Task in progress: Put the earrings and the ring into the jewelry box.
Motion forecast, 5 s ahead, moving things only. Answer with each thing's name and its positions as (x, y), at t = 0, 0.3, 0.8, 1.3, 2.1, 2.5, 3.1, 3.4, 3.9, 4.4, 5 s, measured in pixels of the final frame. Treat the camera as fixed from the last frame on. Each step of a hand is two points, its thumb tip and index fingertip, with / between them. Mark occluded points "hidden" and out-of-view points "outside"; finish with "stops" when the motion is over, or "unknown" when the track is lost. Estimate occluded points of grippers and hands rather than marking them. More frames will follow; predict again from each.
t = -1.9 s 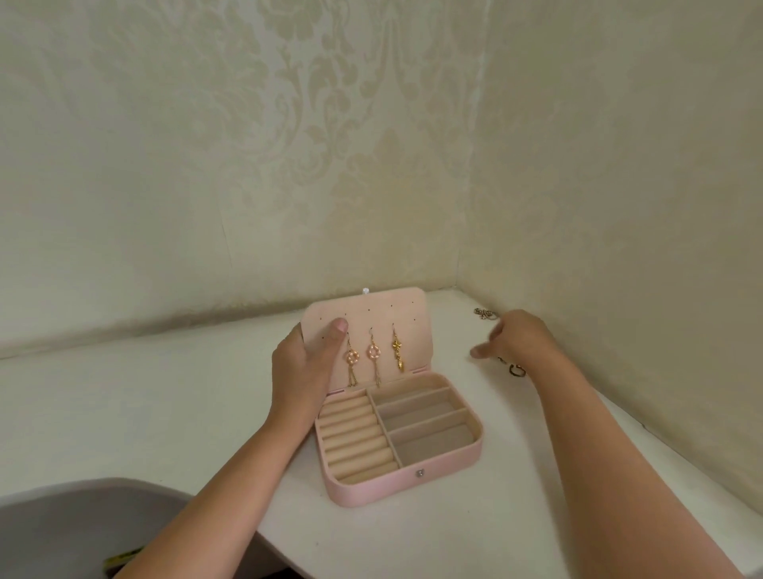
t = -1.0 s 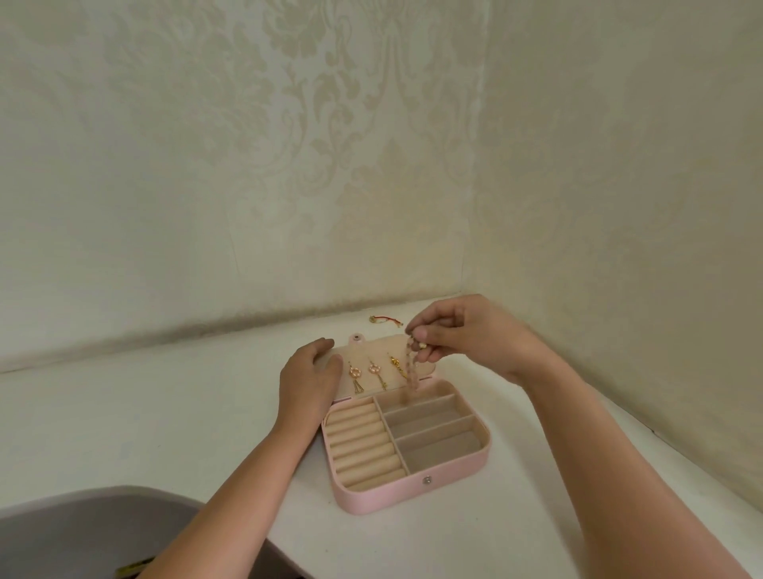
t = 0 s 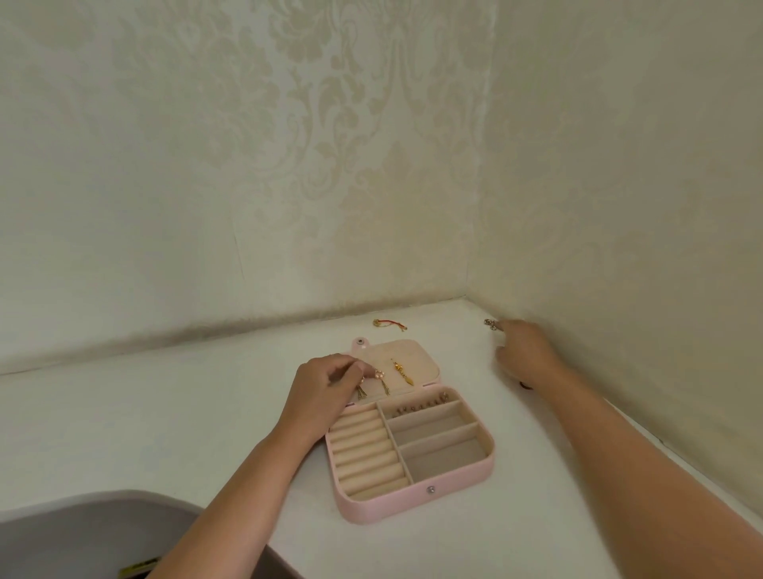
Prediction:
red cord bracelet with gold charm: (390, 324) (390, 324) (428, 339) (473, 381) (430, 442) (442, 454) stops
silver chain bracelet: (492, 324) (492, 324) (492, 324) (492, 324) (492, 324) (492, 324) (482, 338) (494, 347) (522, 360) (523, 453) (491, 563)
left hand: (361, 363)/(378, 371) (360, 364)/(377, 375) (362, 364)/(378, 374) (408, 415)/(412, 405) (431, 451)/(424, 405) (428, 448)/(428, 422) (425, 441)/(427, 423) (420, 435)/(423, 419) (496, 363)/(485, 338) (447, 421)/(442, 411) (386, 418)/(391, 415)
right hand: (506, 350)/(496, 326) (461, 339)/(436, 311) (450, 347)/(444, 354) (490, 386)/(478, 381) (451, 411)/(437, 409) (511, 344)/(499, 326) (490, 339)/(482, 334) (495, 354)/(506, 360) (507, 331)/(501, 322) (502, 401)/(495, 393) (520, 360)/(500, 353)

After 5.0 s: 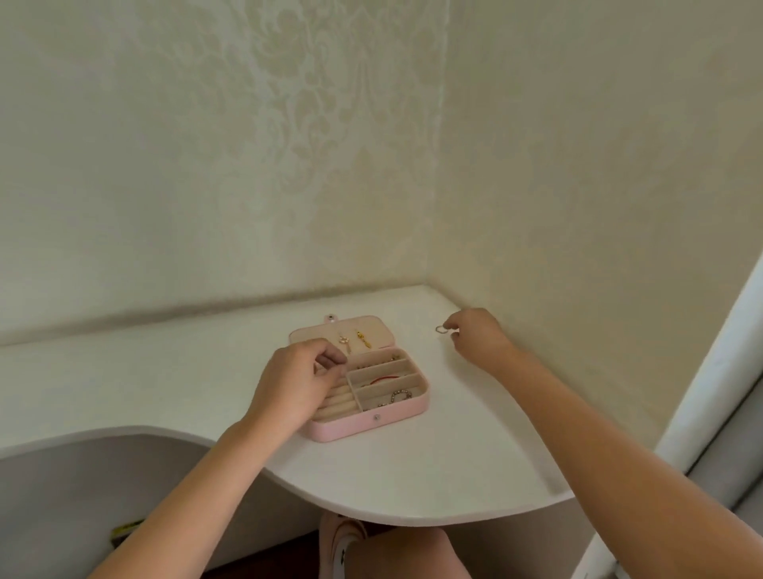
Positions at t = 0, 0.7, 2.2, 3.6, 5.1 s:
thin silver ring: (442, 330) hidden (382, 327) (307, 374) hidden
silver ring with stone: hidden hidden hidden (468, 319) (348, 334)
left hand: (343, 367)/(347, 364) (316, 380)/(323, 381) (294, 367)/(301, 354) (302, 371)/(297, 377) (339, 353)/(340, 344)
right hand: (458, 330)/(445, 325) (446, 330)/(443, 334) (382, 335)/(382, 330) (370, 342)/(359, 343) (356, 340)/(352, 330)

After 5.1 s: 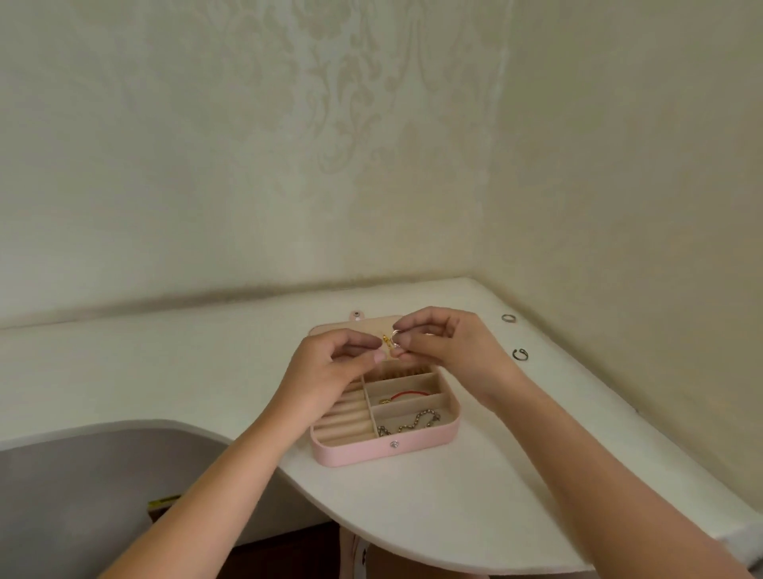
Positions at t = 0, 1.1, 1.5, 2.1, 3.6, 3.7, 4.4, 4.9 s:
silver ring with stone: (395, 339) (398, 338) (400, 363) (351, 381) (343, 390) stops
silver band ring: (509, 318) (509, 318) (509, 318) (509, 318) (500, 323) (501, 324) (339, 394) (337, 397)
left hand: (380, 357)/(381, 346) (398, 353)/(398, 339) (405, 367)/(406, 347) (349, 383)/(352, 376) (340, 374)/(352, 364) (339, 384)/(354, 376) (315, 380)/(335, 362) (314, 383)/(335, 369)
right hand: (400, 343)/(396, 332) (396, 331)/(368, 335) (399, 367)/(390, 364) (410, 345)/(399, 347) (505, 333)/(514, 341) (505, 336)/(517, 344) (351, 396)/(344, 392) (341, 393)/(353, 398)

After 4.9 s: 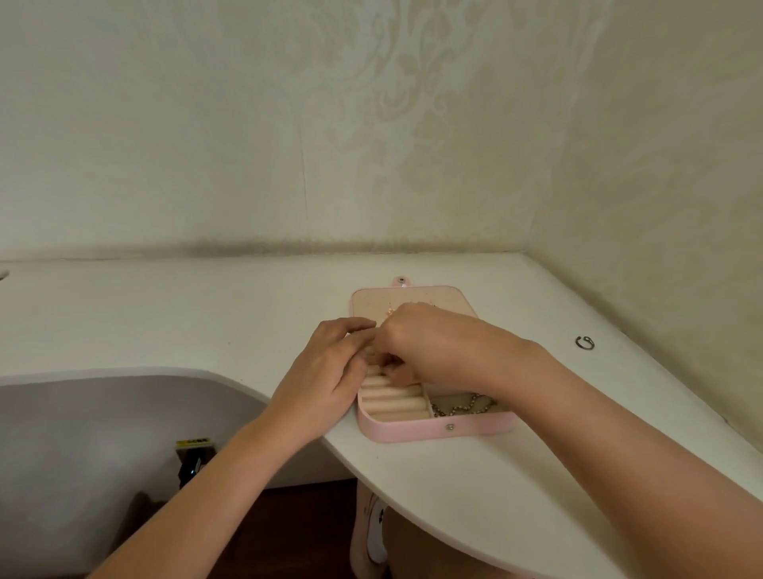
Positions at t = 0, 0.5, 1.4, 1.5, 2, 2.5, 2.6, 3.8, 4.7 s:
pink jewelry box: (429, 389) (429, 389) (429, 389) (429, 389) (429, 389) (429, 389) (429, 389) (440, 371) (467, 391)
dark open ring: (584, 343) (584, 343) (580, 337) (580, 338) (510, 300) (379, 380) (379, 379) (395, 378) hidden
left hand: (364, 350)/(381, 337) (373, 355)/(391, 345) (391, 370)/(394, 366) (393, 369)/(397, 365) (347, 339)/(370, 326) (336, 349)/(372, 341) (336, 348)/(373, 342) (368, 331)/(363, 328) (456, 397)/(427, 319)
right hand: (391, 364)/(405, 371) (384, 371)/(387, 365) (576, 348)/(581, 337) (576, 351)/(581, 342) (506, 313)/(511, 298) (385, 379)/(383, 379) (387, 380)/(383, 379) (486, 318)/(477, 328) (508, 352)/(483, 349)

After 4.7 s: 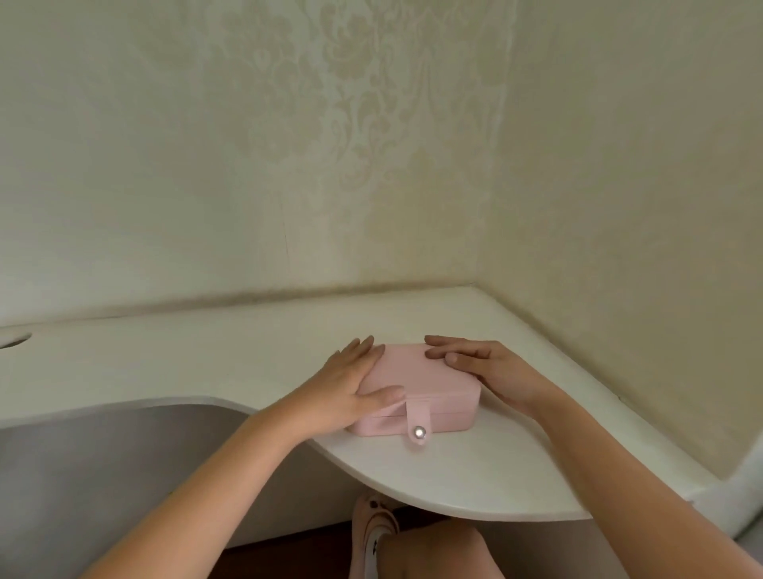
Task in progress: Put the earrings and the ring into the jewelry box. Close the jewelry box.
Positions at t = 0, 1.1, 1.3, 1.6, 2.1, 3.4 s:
pink jewelry box: (415, 388) (414, 390) (418, 379) (441, 323) (483, 287) (471, 288)
left hand: (405, 390)/(385, 338) (424, 439)/(407, 344) (422, 429)/(416, 330) (432, 360)/(419, 269) (365, 340)/(360, 326) (360, 335)/(360, 324)
right hand: (445, 357)/(427, 356) (442, 356)/(432, 349) (462, 341)/(449, 367) (474, 325)/(471, 347) (486, 287)/(490, 296) (466, 292)/(467, 285)

